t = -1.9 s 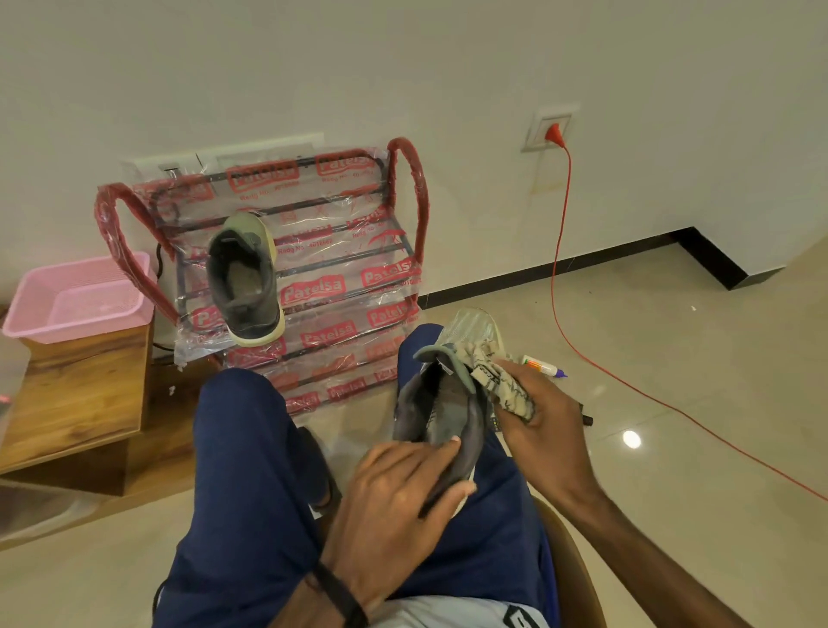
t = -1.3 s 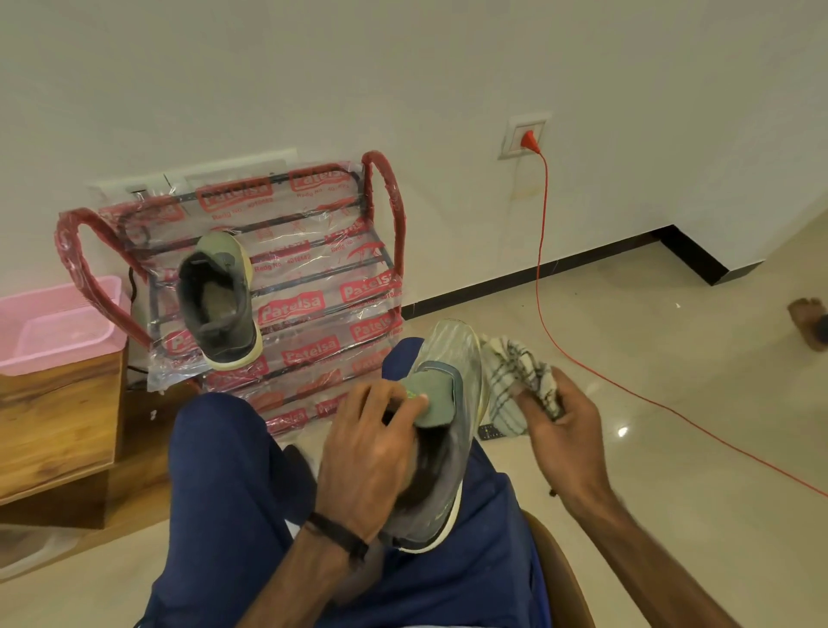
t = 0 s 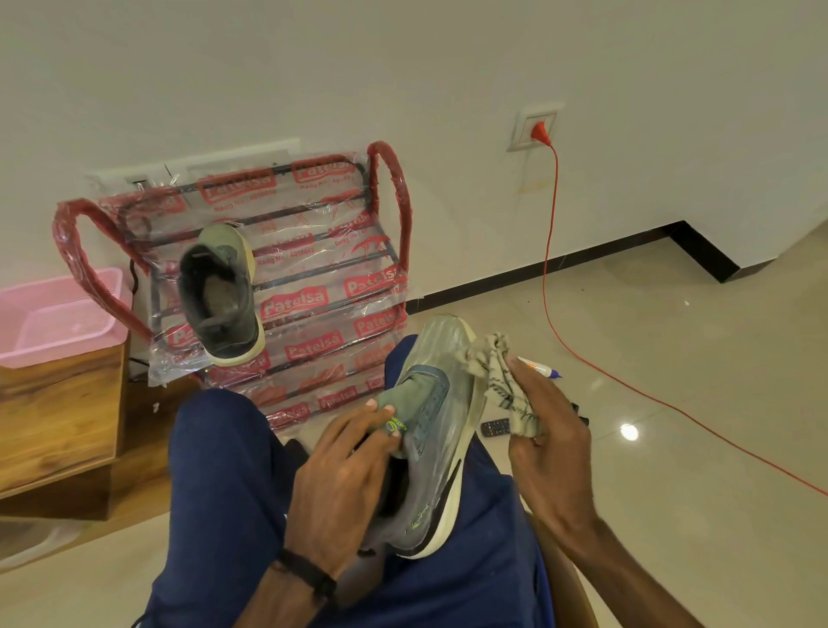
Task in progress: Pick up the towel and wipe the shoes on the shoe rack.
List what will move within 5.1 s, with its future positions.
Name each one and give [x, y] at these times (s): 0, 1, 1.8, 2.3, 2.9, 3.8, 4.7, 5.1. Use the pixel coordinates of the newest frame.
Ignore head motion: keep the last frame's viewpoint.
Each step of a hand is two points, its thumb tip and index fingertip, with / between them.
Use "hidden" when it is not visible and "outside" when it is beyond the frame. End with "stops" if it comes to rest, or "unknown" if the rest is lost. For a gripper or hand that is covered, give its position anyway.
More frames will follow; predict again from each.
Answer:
checked cream towel: [505, 382] [465, 454] [473, 405] [500, 364] [455, 445] [469, 415] [481, 411] [479, 404]
left hand: [392, 452]/[400, 441] [433, 479]/[403, 443] [422, 457]/[423, 413] [423, 458]/[419, 408] [422, 479]/[413, 408] [424, 455]/[428, 403] [423, 460]/[432, 421] [419, 458]/[428, 419]
right hand: [519, 432]/[515, 361] [494, 519]/[469, 438] [473, 452]/[463, 393] [502, 407]/[490, 353] [469, 496]/[443, 446] [476, 456]/[456, 409] [491, 460]/[467, 411] [484, 455]/[461, 403]

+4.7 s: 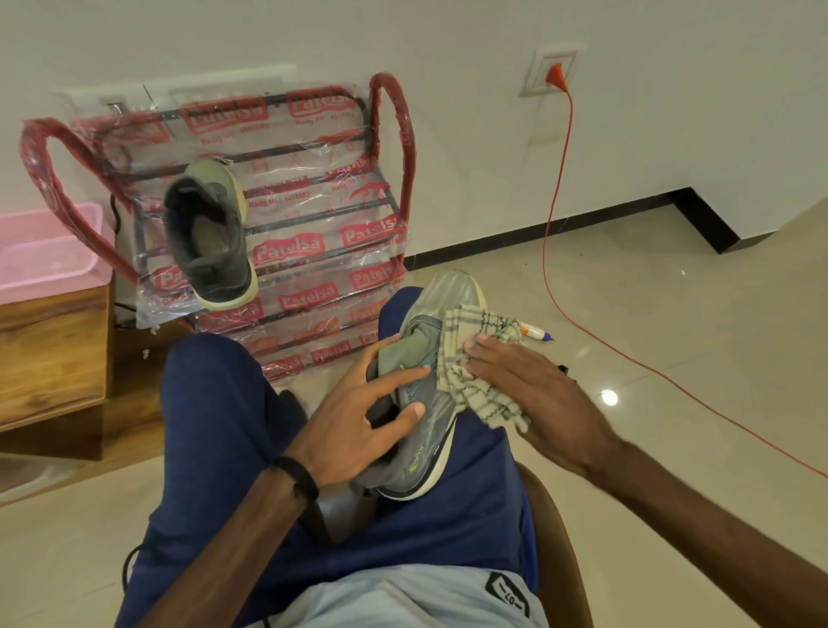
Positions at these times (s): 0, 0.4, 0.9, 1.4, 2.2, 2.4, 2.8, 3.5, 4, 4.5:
grey-green sneaker: [422, 379] [422, 378] [420, 381] [428, 376] [423, 377] [420, 372] [425, 376] [428, 380] [416, 380] [446, 386]
checked cream towel: [481, 363] [479, 356] [465, 395] [464, 429] [460, 411] [459, 401] [464, 415] [469, 423] [456, 383] [490, 401]
left hand: [422, 407]/[432, 370] [417, 405]/[428, 368] [417, 403]/[424, 360] [419, 401]/[426, 362] [411, 403]/[421, 363] [413, 399]/[419, 358] [419, 400]/[422, 360] [422, 489]/[414, 400] [410, 476]/[406, 439] [447, 492]/[438, 429]
right hand: [488, 410]/[468, 362] [480, 405]/[461, 354] [474, 439]/[449, 389] [483, 462]/[451, 417] [466, 464]/[440, 414] [475, 427]/[450, 381] [477, 447]/[447, 403] [479, 465]/[459, 410] [474, 417]/[447, 368] [498, 437]/[479, 388]

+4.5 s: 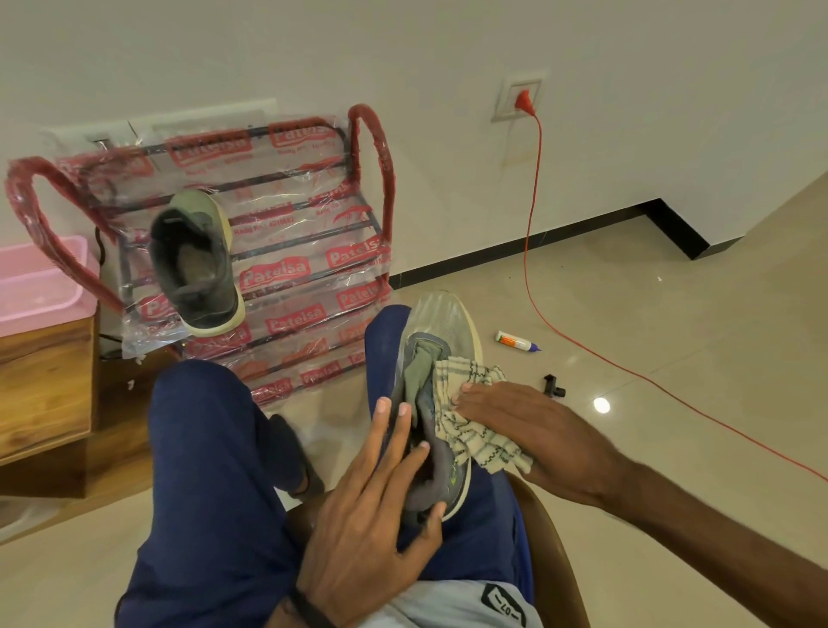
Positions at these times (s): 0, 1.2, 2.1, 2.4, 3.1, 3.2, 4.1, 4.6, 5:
grey-green sneaker: [432, 399] [411, 395] [429, 407] [446, 411] [441, 407] [439, 409] [436, 409] [430, 404] [438, 414]
checked cream towel: [476, 412] [442, 424] [467, 391] [484, 347] [463, 425] [474, 384] [481, 400] [456, 445] [478, 407]
left hand: [437, 504]/[426, 441] [434, 505]/[382, 421] [438, 515]/[412, 436] [446, 516]/[440, 438] [448, 516]/[401, 422] [448, 510]/[403, 416] [462, 511]/[420, 418] [452, 510]/[408, 423] [413, 479]/[418, 431]
right hand: [485, 447]/[464, 399] [466, 462]/[425, 421] [491, 431]/[455, 392] [497, 373]/[473, 332] [489, 452]/[456, 406] [493, 420]/[466, 373] [485, 444]/[469, 401] [466, 489]/[441, 441] [497, 443]/[470, 395]

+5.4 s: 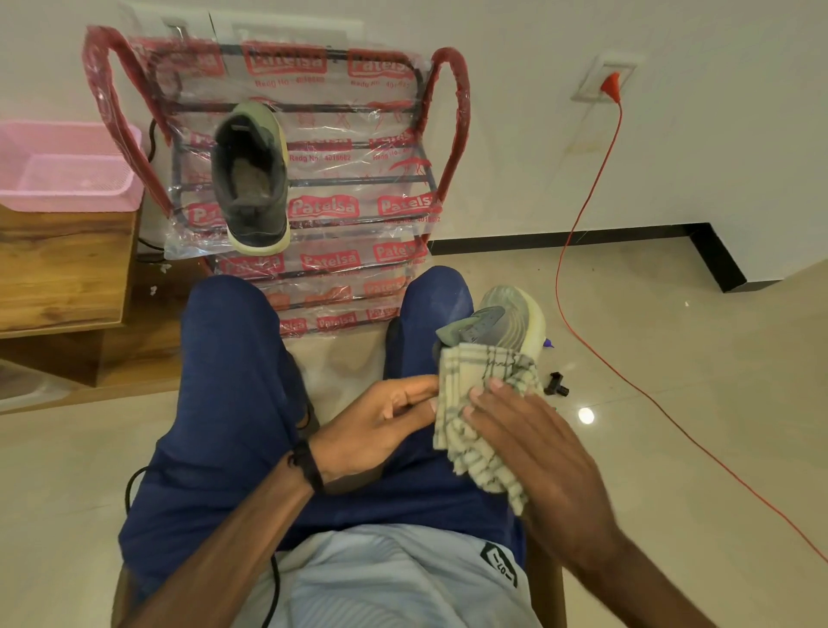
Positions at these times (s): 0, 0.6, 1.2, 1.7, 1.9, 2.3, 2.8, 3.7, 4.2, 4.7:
grey-green sneaker: [481, 375] [481, 380] [484, 377] [478, 390] [478, 387] [478, 390] [482, 394] [481, 410] [477, 411] [473, 406]
checked cream towel: [484, 417] [523, 384] [487, 410] [524, 360] [508, 396] [526, 367] [530, 362] [512, 396] [520, 410] [509, 406]
left hand: [438, 403]/[461, 383] [437, 392]/[457, 378] [433, 393]/[454, 381] [431, 408]/[452, 394] [423, 408]/[444, 396] [431, 404]/[453, 392] [428, 401]/[451, 389] [479, 512]/[466, 407] [471, 526]/[453, 408] [459, 516]/[446, 411]
right hand: [489, 454]/[475, 408] [524, 430]/[516, 375] [497, 454]/[474, 406] [538, 387]/[516, 347] [516, 437]/[490, 395] [529, 406]/[505, 367] [537, 387]/[516, 353] [526, 429]/[508, 379] [535, 457]/[502, 409] [533, 439]/[499, 401]

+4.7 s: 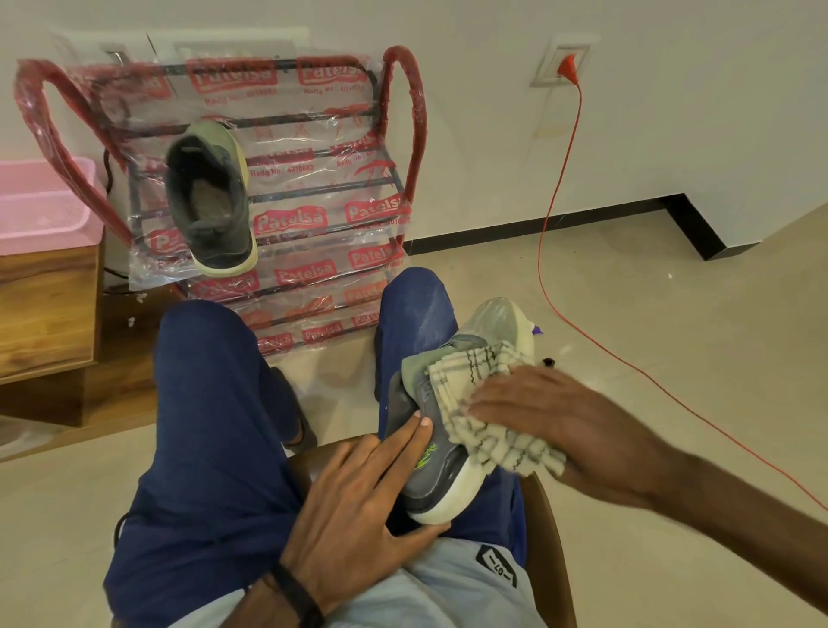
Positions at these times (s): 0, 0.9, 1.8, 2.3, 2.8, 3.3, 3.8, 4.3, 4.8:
grey-green sneaker: [453, 408] [466, 416] [465, 415] [472, 420] stops
checked cream towel: [489, 404] [522, 396] [517, 402] [533, 369] [534, 374] [526, 369] [535, 354] stops
left hand: [449, 521]/[426, 416] [461, 530]/[454, 423] [458, 527]/[455, 421] [461, 536]/[466, 431] [469, 529]/[464, 421] [468, 524]/[457, 407] [463, 522]/[459, 413] [458, 523]/[454, 420] [453, 531]/[453, 427]
right hand: [516, 434]/[478, 400] [545, 431]/[509, 389] [537, 426]/[507, 384] [553, 405]/[523, 366] [546, 410]/[522, 368] [541, 405]/[518, 361] [551, 387]/[525, 346] [547, 374]/[524, 339] [543, 394]/[515, 356]

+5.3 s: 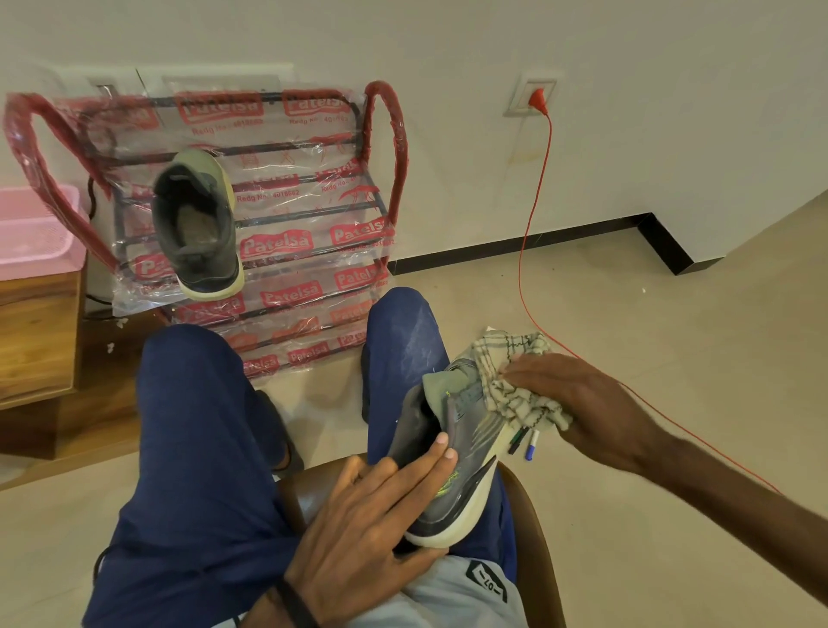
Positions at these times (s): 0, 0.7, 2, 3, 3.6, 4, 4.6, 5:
grey-green sneaker: [459, 434] [453, 434] [452, 432] [435, 394] [448, 389] [435, 398] stops
checked cream towel: [520, 379] [496, 415] [509, 397] [490, 391] [544, 322] [495, 362] [493, 351] [485, 355]
left hand: [445, 549]/[446, 446] [440, 549]/[440, 455] [443, 545]/[445, 457] [442, 477]/[446, 419] [439, 464]/[438, 390] [437, 456]/[409, 392] [442, 463]/[417, 402] [448, 464]/[424, 401]
right hand: [535, 405]/[510, 370] [516, 434]/[484, 400] [526, 424]/[494, 388] [494, 433]/[475, 385] [553, 339]/[548, 297] [495, 406]/[478, 361] [492, 394]/[479, 347] [490, 392]/[472, 352]

